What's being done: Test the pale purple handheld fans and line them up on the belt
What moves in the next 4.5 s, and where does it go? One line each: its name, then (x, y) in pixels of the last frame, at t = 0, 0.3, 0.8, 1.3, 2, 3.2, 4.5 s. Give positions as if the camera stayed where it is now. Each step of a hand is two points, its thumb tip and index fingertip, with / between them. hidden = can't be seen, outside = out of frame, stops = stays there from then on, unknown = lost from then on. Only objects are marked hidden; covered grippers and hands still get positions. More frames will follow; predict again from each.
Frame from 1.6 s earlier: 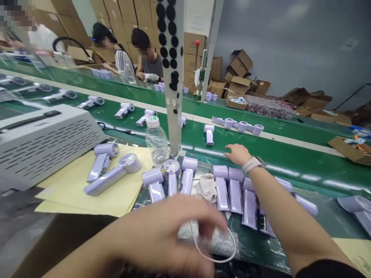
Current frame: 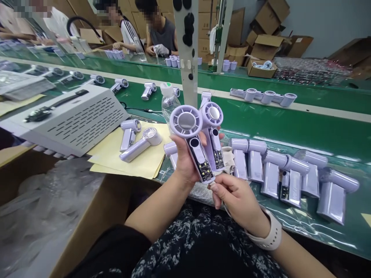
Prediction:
pale purple handheld fan: (194, 142) (196, 146) (179, 151) (168, 145) (196, 170) (211, 185) (189, 186)
pale purple handheld fan: (214, 134) (213, 138) (200, 137) (185, 133) (222, 163) (227, 188) (206, 188)
white charging cable: (225, 208) (227, 216) (223, 211) (220, 207) (237, 217) stops
off-white wiping cloth: (228, 158) (228, 158) (228, 158) (228, 158) (242, 161) (239, 182) (222, 160)
left hand: (170, 128)/(203, 146) (177, 139)/(209, 151) (155, 145)/(195, 156) (146, 136)/(183, 148) (171, 158)/(207, 178) (192, 176)/(218, 196) (174, 166)/(197, 195)
right hand: (209, 182)/(213, 195) (214, 177)/(213, 192) (212, 173)/(214, 191) (209, 167)/(207, 169) (239, 145)/(236, 145) (229, 153)/(223, 148) (220, 135)/(224, 122)

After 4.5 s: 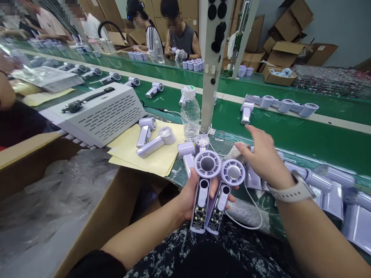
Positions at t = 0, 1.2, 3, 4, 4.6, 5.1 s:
pale purple handheld fan: (203, 188) (224, 166) (224, 166) (231, 151) (196, 138) (195, 145)
pale purple handheld fan: (225, 192) (258, 173) (95, 77) (105, 84) stops
pale purple handheld fan: (247, 111) (247, 111) (247, 111) (247, 111) (215, 138) (223, 135)
white charging cable: (249, 227) (249, 227) (249, 227) (249, 227) (249, 227) (237, 214)
left hand: (192, 167)/(212, 198) (126, 140)/(129, 136) (106, 89)/(92, 83) (228, 163)/(221, 142) (190, 128)/(205, 137) (179, 135)/(206, 151)
right hand: (237, 140)/(242, 127) (245, 191)/(242, 188) unknown

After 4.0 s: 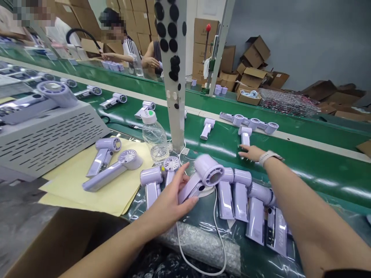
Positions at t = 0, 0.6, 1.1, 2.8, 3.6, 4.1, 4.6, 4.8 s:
pale purple handheld fan: (201, 179) (153, 174) (146, 188) (163, 216) (191, 194) (198, 194) (199, 197) (197, 191)
pale purple handheld fan: (245, 137) (172, 173) (179, 172) (191, 217) (243, 195) (234, 200) (239, 204) (238, 206)
white charging cable: (206, 273) (206, 273) (202, 267) (217, 271) stops
off-white wiping cloth: (206, 191) (206, 191) (206, 191) (208, 184) (216, 211) stops
left hand: (196, 197)/(191, 169) (138, 169)/(166, 170) (114, 186)/(161, 193) (138, 206)/(171, 235) (204, 233)/(205, 194) (209, 227)/(206, 198) (211, 233)/(209, 199) (207, 210)/(204, 191)

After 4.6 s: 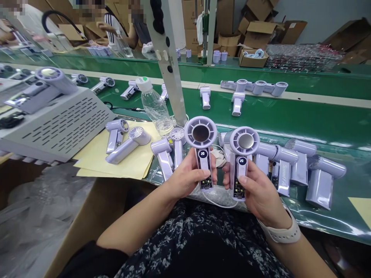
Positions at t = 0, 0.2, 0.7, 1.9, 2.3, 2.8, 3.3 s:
pale purple handheld fan: (202, 151) (201, 149) (208, 153) (213, 159) (220, 170) (221, 169) (229, 176)
pale purple handheld fan: (242, 160) (241, 162) (244, 158) (240, 167) (255, 179) (260, 177) (265, 178)
left hand: (214, 172)/(211, 152) (211, 159)/(208, 149) (216, 164)/(212, 155) (213, 159)/(209, 155) (218, 169)/(217, 154) (222, 158)/(228, 171) (228, 180)/(230, 165)
right hand: (236, 173)/(230, 165) (236, 169)/(229, 167) (246, 163)/(231, 167) (243, 173)/(236, 160) (266, 175)/(244, 165) (269, 162)/(248, 176) (269, 167)/(260, 157)

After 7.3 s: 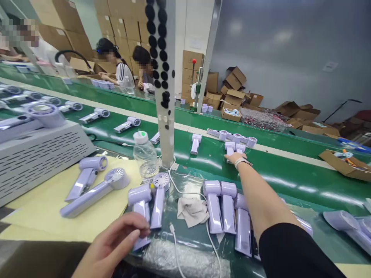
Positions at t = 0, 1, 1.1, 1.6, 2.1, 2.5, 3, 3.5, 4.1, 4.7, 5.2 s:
pale purple handheld fan: (240, 150) (162, 198) (164, 194) (175, 200) (162, 209) (163, 209) (167, 209) (211, 207) (225, 221) (221, 224) (223, 230)
pale purple handheld fan: (230, 149) (146, 210) (146, 205) (156, 213) (134, 224) (135, 225) (144, 227) (154, 208) (183, 219) (181, 217) (182, 216)
white charging cable: (213, 247) outside outside outside outside outside outside outside stops
right hand: (225, 152)/(228, 150) (170, 255)/(169, 255) (168, 265)/(168, 265) (177, 251)/(175, 272) (184, 238)/(182, 259) (178, 254)/(178, 277) (178, 247)/(177, 268) (193, 228)/(197, 204) (217, 241)/(214, 226) (214, 243)/(210, 231) (217, 240)/(211, 228)

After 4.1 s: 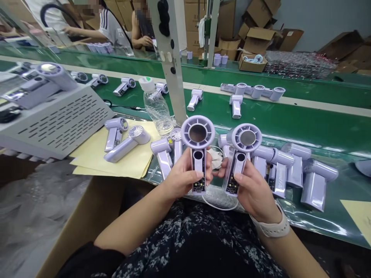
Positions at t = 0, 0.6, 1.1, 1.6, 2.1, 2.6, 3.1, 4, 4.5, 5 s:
pale purple handheld fan: (241, 156) (237, 158) (238, 163) (238, 166) (211, 166) (196, 175) (191, 191) (199, 201) (212, 152) (251, 168)
pale purple handheld fan: (198, 152) (197, 152) (197, 152) (198, 153) (187, 167) (176, 172) (173, 182) (183, 192) (185, 153) (220, 163)
off-white wiping cloth: (216, 158) (216, 158) (216, 158) (216, 158) (216, 158) (215, 158) (203, 162) (191, 159) hidden hidden
left hand: (207, 173)/(209, 150) (206, 172)/(205, 151) (204, 165)/(202, 154) (207, 164)/(204, 152) (169, 160)/(197, 167) (163, 164)/(188, 180) (162, 172)/(179, 193) (182, 167)/(188, 200) (180, 155)/(199, 159) (217, 162)/(231, 154)
right hand: (232, 171)/(228, 163) (229, 171)/(225, 166) (232, 170)/(225, 164) (234, 171)/(226, 167) (211, 168)/(206, 153) (216, 156)/(210, 154) (202, 159)/(197, 165) (184, 157)/(184, 165) (217, 156)/(209, 143) (264, 166)/(241, 159)

